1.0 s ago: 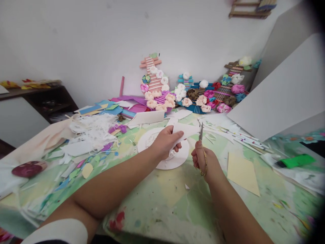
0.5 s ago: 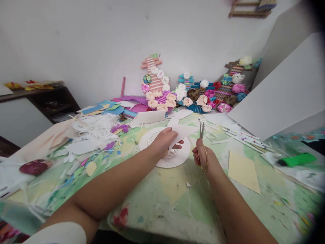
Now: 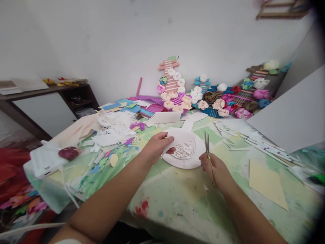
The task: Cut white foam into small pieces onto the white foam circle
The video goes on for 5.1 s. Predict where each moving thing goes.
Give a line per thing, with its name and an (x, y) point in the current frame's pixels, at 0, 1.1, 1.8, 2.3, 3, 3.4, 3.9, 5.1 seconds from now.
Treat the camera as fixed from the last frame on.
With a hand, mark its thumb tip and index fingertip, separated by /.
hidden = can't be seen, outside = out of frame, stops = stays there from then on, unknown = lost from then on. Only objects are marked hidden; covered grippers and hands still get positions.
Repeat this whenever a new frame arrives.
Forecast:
gold-handled scissors: (208, 156) (211, 157) (225, 153) (205, 156) (199, 161) (201, 163) (213, 153) (211, 156)
angular white foam piece: (176, 136) (183, 152) (190, 145) (174, 149) (186, 162) (185, 162) (201, 151) (199, 149)
left hand: (175, 138)/(176, 139) (174, 153)/(174, 153) (170, 146)/(172, 144) (173, 147)/(175, 145) (178, 164)/(185, 157) (177, 163)/(182, 156) (196, 151)/(199, 145) (194, 147)/(198, 144)
right hand: (200, 157)/(201, 163) (194, 161)/(198, 161) (206, 153)/(207, 154) (188, 161)/(192, 163) (189, 164)/(191, 166) (191, 167)/(198, 169) (207, 153)/(208, 166) (204, 156)/(207, 166)

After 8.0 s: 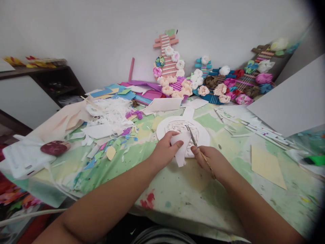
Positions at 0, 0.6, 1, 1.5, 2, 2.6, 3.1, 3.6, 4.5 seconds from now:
angular white foam piece: (181, 146) (185, 149) (184, 151) (182, 151) (180, 150) (182, 145) (188, 148) (188, 149) (185, 144)
left hand: (182, 142)/(179, 135) (186, 146)/(182, 140) (186, 145)/(182, 140) (184, 144)/(181, 141) (182, 143)/(179, 141) (181, 141)/(180, 138) (186, 148)/(186, 145) (186, 148)/(184, 144) (185, 146)/(185, 142)
right hand: (192, 148)/(199, 162) (193, 149)/(199, 162) (192, 153)/(200, 163) (190, 148)/(199, 161) (189, 149)/(199, 161) (195, 147)/(202, 157) (193, 158)/(201, 161) (195, 158)/(198, 157) (192, 160)/(199, 157)

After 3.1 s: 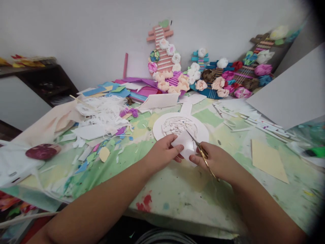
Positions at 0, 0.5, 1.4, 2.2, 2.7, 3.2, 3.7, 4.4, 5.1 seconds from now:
gold-handled scissors: (200, 148) (199, 148) (198, 149) (197, 149) (198, 152) (198, 152) (197, 154) stops
angular white foam piece: (186, 146) (186, 146) (183, 142) (173, 130) (171, 130) (175, 132) stops
left hand: (184, 146)/(184, 143) (184, 146)/(182, 142) (183, 144)/(183, 140) (171, 133)/(172, 129) (169, 133)/(169, 129) (172, 136)/(173, 131) (172, 136)/(174, 132) stops
right hand: (191, 156)/(200, 158) (194, 156)/(197, 154) (190, 159)/(197, 154) (192, 161)/(201, 159) (195, 165)/(201, 162) (193, 167)/(203, 164) (191, 164)/(201, 166) (190, 163)/(202, 165) (189, 161)/(200, 167)

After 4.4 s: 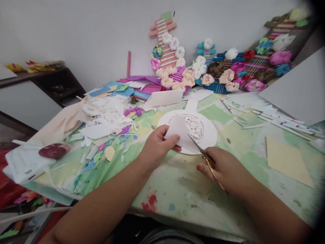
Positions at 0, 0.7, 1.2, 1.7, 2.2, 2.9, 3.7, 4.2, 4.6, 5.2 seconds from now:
angular white foam piece: (179, 132) (178, 133) (180, 134) (181, 136) (180, 136) (182, 138) (186, 145) (187, 150) (187, 151) (187, 152)
left hand: (180, 136)/(179, 134) (179, 136)/(178, 133) (180, 137)/(179, 135) (180, 138)/(180, 137) (179, 138)/(179, 137) (180, 138)/(177, 132) (186, 143)/(183, 130) (186, 149)/(185, 137) stops
right hand: (197, 164)/(210, 166) (196, 161)/(208, 168) (196, 164)/(208, 166) (195, 161)/(205, 167) (194, 161)/(206, 168) (199, 156)/(206, 159) (196, 155)/(209, 164) (195, 157)/(208, 164) (193, 160)/(208, 164) (192, 159)/(205, 163)

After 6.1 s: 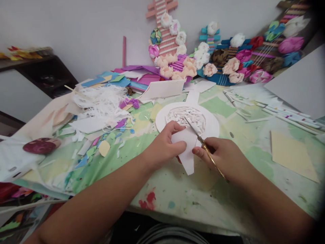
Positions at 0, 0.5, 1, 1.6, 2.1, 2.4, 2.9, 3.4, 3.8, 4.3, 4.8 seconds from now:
gold-handled scissors: (203, 143) (202, 143) (203, 143) (202, 140) (206, 139) (217, 129) (249, 120) (243, 124) (253, 125) (220, 134) (215, 143)
angular white foam piece: (187, 148) (186, 147) (185, 147) (176, 142) (185, 146) (198, 148) (218, 132) (215, 133) (214, 125) (199, 129) (197, 140)
left hand: (186, 145)/(183, 132) (185, 144)/(183, 133) (184, 143)/(182, 130) (179, 135)/(183, 130) (179, 136)/(183, 130) (192, 142)/(191, 135) unknown
right hand: (194, 151)/(210, 158) (194, 149)/(206, 156) (195, 149)/(208, 157) (194, 149)/(210, 154) (197, 143)/(213, 152) (201, 138)/(208, 142) (226, 126)/(229, 131) (224, 128)/(228, 131) (225, 128)/(227, 129) (210, 141)/(220, 144) (209, 152)/(218, 155)

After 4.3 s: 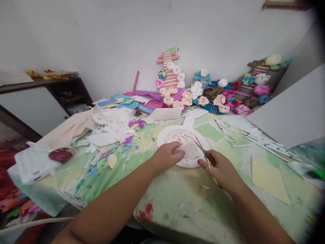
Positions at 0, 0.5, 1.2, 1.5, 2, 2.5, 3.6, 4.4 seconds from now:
gold-handled scissors: (206, 156) (202, 163) (200, 165) (201, 164) (200, 165) (199, 164) (205, 149) (206, 155)
angular white foam piece: (190, 150) (188, 159) (187, 161) (188, 161) (188, 164) (186, 161) (188, 155) (179, 145)
left hand: (182, 152)/(183, 154) (184, 159)/(179, 161) (182, 158)/(176, 161) (183, 159)/(176, 162) (184, 161)/(178, 164) (181, 159)/(176, 163) (180, 157)/(182, 157) (182, 146)/(181, 143)
right hand: (199, 161)/(207, 164) (197, 170)/(205, 173) (195, 170)/(204, 178) (195, 171)/(207, 178) (194, 170)/(205, 179) (193, 168)/(202, 174) (204, 151)/(202, 161) (196, 157)/(203, 161)

